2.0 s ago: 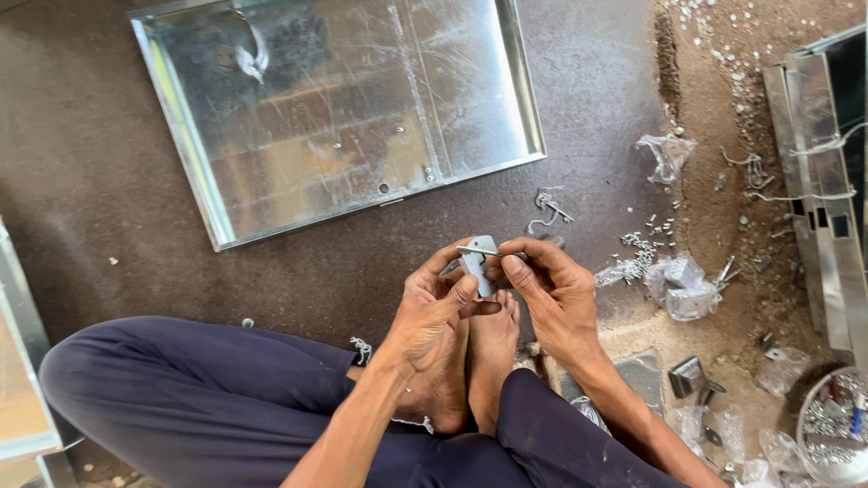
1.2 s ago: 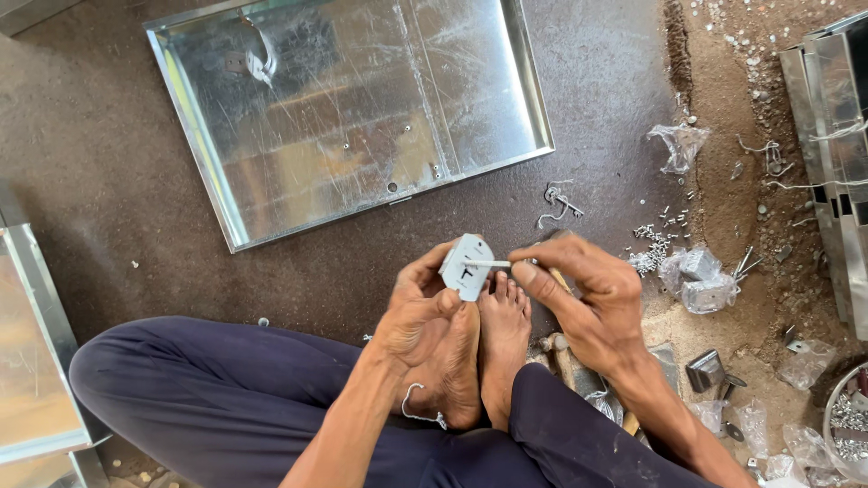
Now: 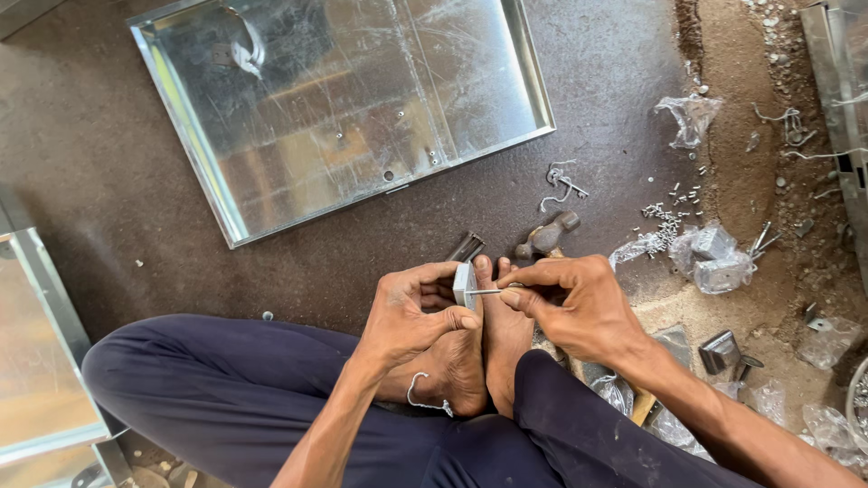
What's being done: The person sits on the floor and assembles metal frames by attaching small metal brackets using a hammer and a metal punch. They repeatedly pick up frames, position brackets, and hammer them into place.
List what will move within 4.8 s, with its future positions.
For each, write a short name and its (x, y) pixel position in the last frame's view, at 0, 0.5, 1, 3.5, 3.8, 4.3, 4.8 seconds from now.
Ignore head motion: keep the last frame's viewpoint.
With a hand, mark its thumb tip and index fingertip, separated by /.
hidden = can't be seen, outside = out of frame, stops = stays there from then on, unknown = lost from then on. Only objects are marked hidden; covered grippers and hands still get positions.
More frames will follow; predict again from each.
shiny sheet-metal tray frame: (345, 100) (345, 100) (345, 100) (191, 51) (297, 102) (322, 104) (307, 103)
small grey lock bracket: (465, 286) (460, 254) (382, 161) hidden (372, 169) (389, 170) (359, 124)
small silver key: (487, 291) (483, 273) (629, 252) (535, 200) stops
left hand: (476, 323)/(469, 273) (465, 266)/(454, 274) (374, 177)/(392, 130) (290, 140)/(280, 102) (382, 187)/(367, 143) (389, 207)/(372, 150) (361, 184)/(342, 119)
right hand: (512, 300)/(509, 283) (496, 277)/(490, 267) (636, 257)/(648, 235) (439, 24)/(418, 18) (547, 168)/(539, 144) (670, 175)/(674, 180) (395, 175)/(392, 160)

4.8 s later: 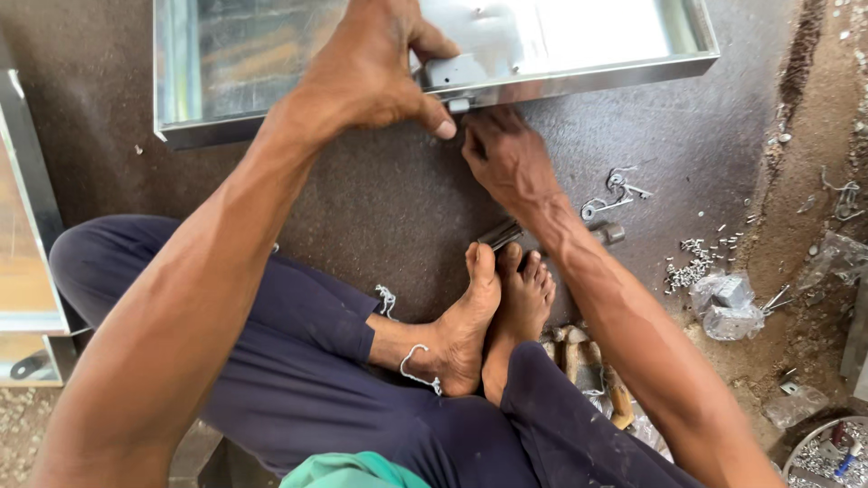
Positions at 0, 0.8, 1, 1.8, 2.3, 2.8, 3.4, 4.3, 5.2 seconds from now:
shiny sheet-metal tray frame: (427, 34) (422, 63) (423, 60) (399, 48) stops
small grey lock bracket: (454, 73) (457, 114) (453, 106) (433, 134) (424, 113) (426, 121) (439, 124) stops
wooden-handled ball-peen hammer: (606, 241) (606, 241) (606, 241) (569, 281) (448, 172) (477, 169) (613, 248) (558, 216) (575, 241)
short dark cylindrical metal punch: (502, 233) (502, 233) (502, 233) (502, 233) (502, 233) (502, 233) (502, 226) (471, 121) (433, 77)
left hand: (447, 141)/(446, 62) (449, 149)/(456, 92) (448, 146)/(453, 92) (452, 120)/(437, 102) (439, 115)/(431, 116) (442, 115)/(424, 114) (504, 224)/(488, 214) (461, 117)/(474, 98) (433, 107)/(440, 98)
right hand: (471, 140)/(473, 123) (586, 102)/(583, 109) (584, 102)/(582, 107) (593, 317)/(603, 305) (530, 236)/(537, 246) (527, 224)/(537, 237) (601, 296)/(597, 317) (594, 282)/(579, 289) (576, 288)/(579, 300)

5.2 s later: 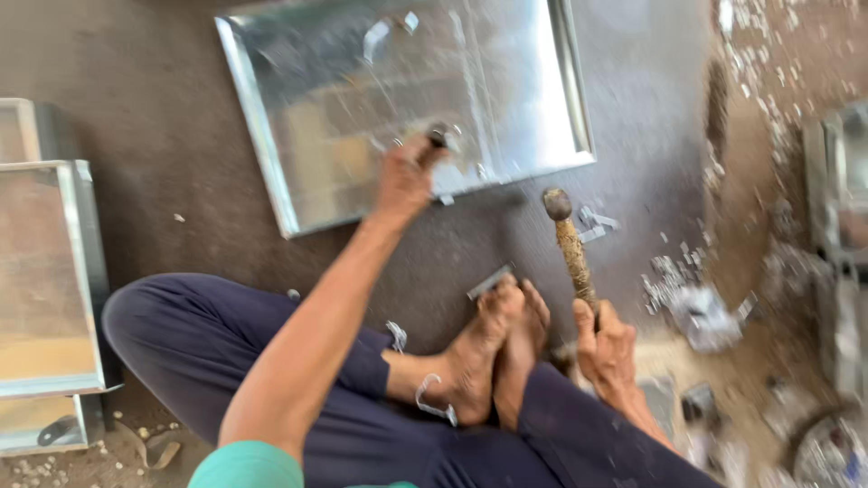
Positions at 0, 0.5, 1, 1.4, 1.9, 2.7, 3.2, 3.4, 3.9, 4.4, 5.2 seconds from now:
shiny sheet-metal tray frame: (404, 102) (404, 102) (405, 112) (396, 120) (425, 143) (410, 133) stops
small grey lock bracket: (450, 180) (464, 184) (438, 176) (432, 167) (453, 171) stops
wooden-handled ball-peen hammer: (574, 260) (545, 275) (545, 275) (545, 275) (545, 275) (545, 275) (556, 251) (522, 230) (498, 219) (617, 206) (551, 252)
short dark cylindrical metal punch: (435, 138) (441, 293) (441, 293) (441, 293) (441, 293) (448, 257) (435, 161) (432, 168) (430, 165) (426, 178) (401, 152)
left hand: (438, 163)/(443, 155) (439, 221)/(436, 168) (429, 207)/(430, 159) (406, 196)/(421, 148) (428, 196)/(434, 148) (442, 269)/(445, 248) (420, 173)/(436, 148) (411, 176)/(430, 153) (410, 170)/(430, 149) (414, 175)/(429, 155) (413, 177)/(429, 163)
right hand: (578, 308)/(583, 320) (676, 277)/(683, 269) (528, 257)/(538, 244) (469, 193)/(489, 172) (528, 154)/(534, 154) (579, 310)/(607, 292) (577, 305)/(570, 300) (547, 280)/(541, 283) (533, 270)/(536, 278) (587, 262)/(579, 269) (572, 295)/(574, 299)

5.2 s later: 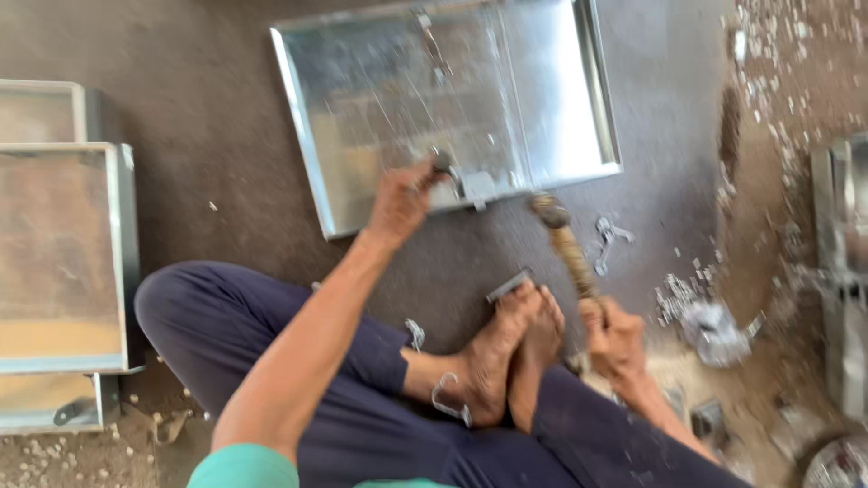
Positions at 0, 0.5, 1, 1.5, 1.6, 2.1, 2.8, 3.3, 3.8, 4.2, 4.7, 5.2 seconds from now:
shiny sheet-metal tray frame: (448, 106) (469, 130) (474, 60) (484, 51) (503, 35) (513, 58) (446, 150) (431, 122) (431, 122) (416, 127) (404, 172) outside
small grey lock bracket: (476, 187) (502, 183) outside outside (523, 4) (548, 25) (472, 217) (439, 211) (439, 211) (430, 217) (412, 232) outside
small silver key: (604, 258) (615, 249) (601, 158) (528, 46) (528, 53) (542, 76) (654, 187) (589, 241) (501, 177) (420, 118) (407, 131) hidden
small silver key: (617, 232) (617, 232) (617, 232) (617, 232) (617, 232) (617, 232) (617, 232) (575, 234) (469, 165) (381, 107) (380, 104) hidden
wooden-handled ball-peen hammer: (572, 260) (578, 283) (568, 270) stops
short dark cylindrical metal punch: (439, 164) (595, 245) stops
small flat metal tab: hidden outside outside outside outside outside outside outside outside outside (379, 47) hidden
left hand: (439, 194)/(456, 181) (477, 228)/(469, 200) (484, 41)/(461, 18) (487, 59)/(469, 33) (493, 65)/(476, 44) (515, 78)/(493, 62) (431, 246)/(443, 222) (570, 268)/(570, 205) (428, 55)/(421, 28) outside (378, 242)/(374, 219) (97, 115)/outside
right hand: (587, 312)/(587, 318) (615, 272)/(622, 261) (611, 183)/(614, 172) (550, 89)/(562, 67) (554, 90)/(549, 83) (572, 93)/(531, 122) (644, 186)/(648, 174) (606, 245)/(604, 240) (595, 178)/(618, 139) (541, 226)/(549, 195) (519, 247)/(514, 231) (696, 197)/(719, 190)

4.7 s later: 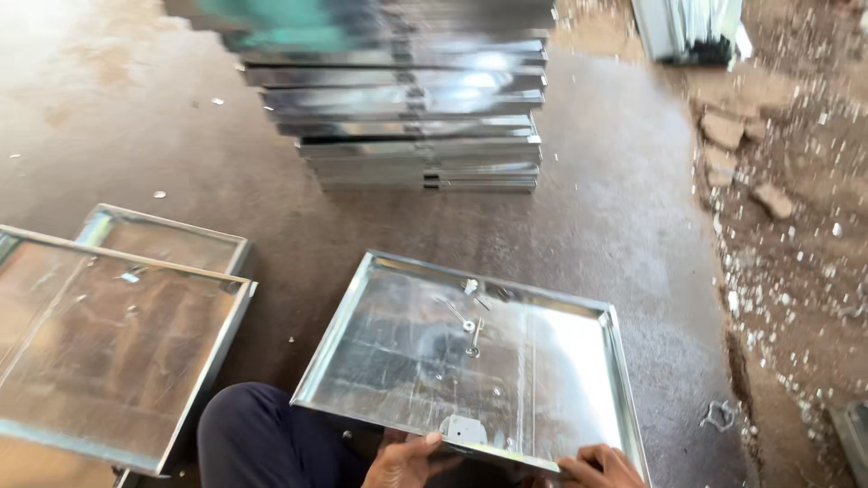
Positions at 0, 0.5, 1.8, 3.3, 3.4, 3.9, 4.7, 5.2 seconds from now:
shiny sheet-metal tray frame: (468, 373) (462, 114) hidden hidden hidden hidden hidden hidden
shiny sheet-metal tray frame: (95, 346) (95, 346) (31, 326) (546, 262) (546, 264) (568, 262) (548, 263) (493, 223)
small grey lock bracket: (464, 431) (459, 248) hidden hidden hidden hidden hidden hidden
short dark cylindrical metal punch: (597, 458) (597, 458) (527, 324) (512, 373) (509, 372) (518, 406) (583, 394) (575, 301)
left hand: (434, 429)/(434, 408) (368, 314)/(350, 265) (204, 307)/(161, 288) (435, 299)/(416, 284) (448, 318)/(424, 309) (450, 307)/(438, 304) (437, 320)/(426, 318) (445, 285)/(446, 272)
right hand: (567, 476)/(562, 456) (718, 447)/(737, 444) (528, 328)/(526, 316) (547, 382)/(552, 372) (523, 393)/(528, 371) (541, 400)/(528, 386) (597, 380)/(604, 355) (598, 316)/(585, 282)

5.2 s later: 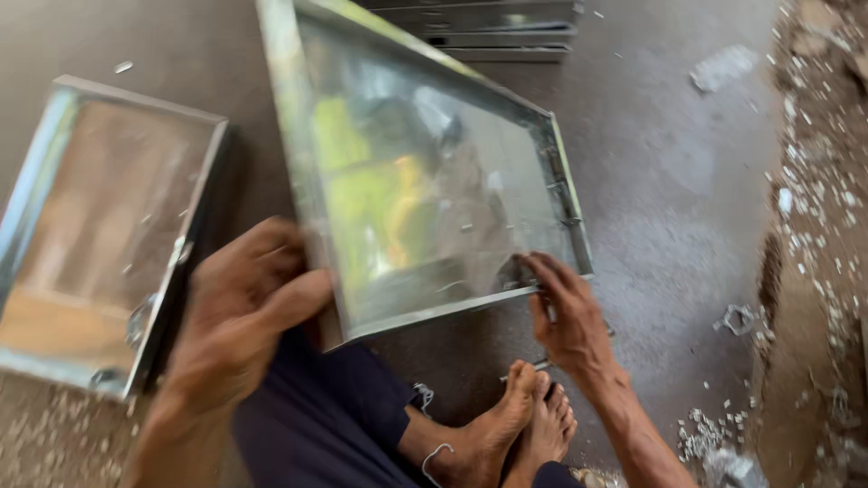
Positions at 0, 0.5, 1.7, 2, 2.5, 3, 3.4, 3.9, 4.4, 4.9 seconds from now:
shiny sheet-metal tray frame: (420, 183) (621, 150) (440, 224) (414, 219) (469, 258) stops
wooden-handled ball-peen hammer: (568, 441) (568, 441) (568, 441) (568, 441) (592, 456) (573, 473) stops
short dark cylindrical metal punch: (518, 268) hidden (595, 362) (590, 390) (669, 461) stops
left hand: (321, 282)/(334, 256) (661, 283)/(711, 230) (381, 255)/(377, 227) (465, 313)/(439, 306) (554, 328)/(552, 313) (595, 390)/(592, 385) outside outside outside outside
right hand: (534, 298)/(527, 260) (598, 306)/(617, 272) (588, 359)/(599, 375) (612, 405)/(617, 401) outside/(632, 486) outside outside outside outside outside

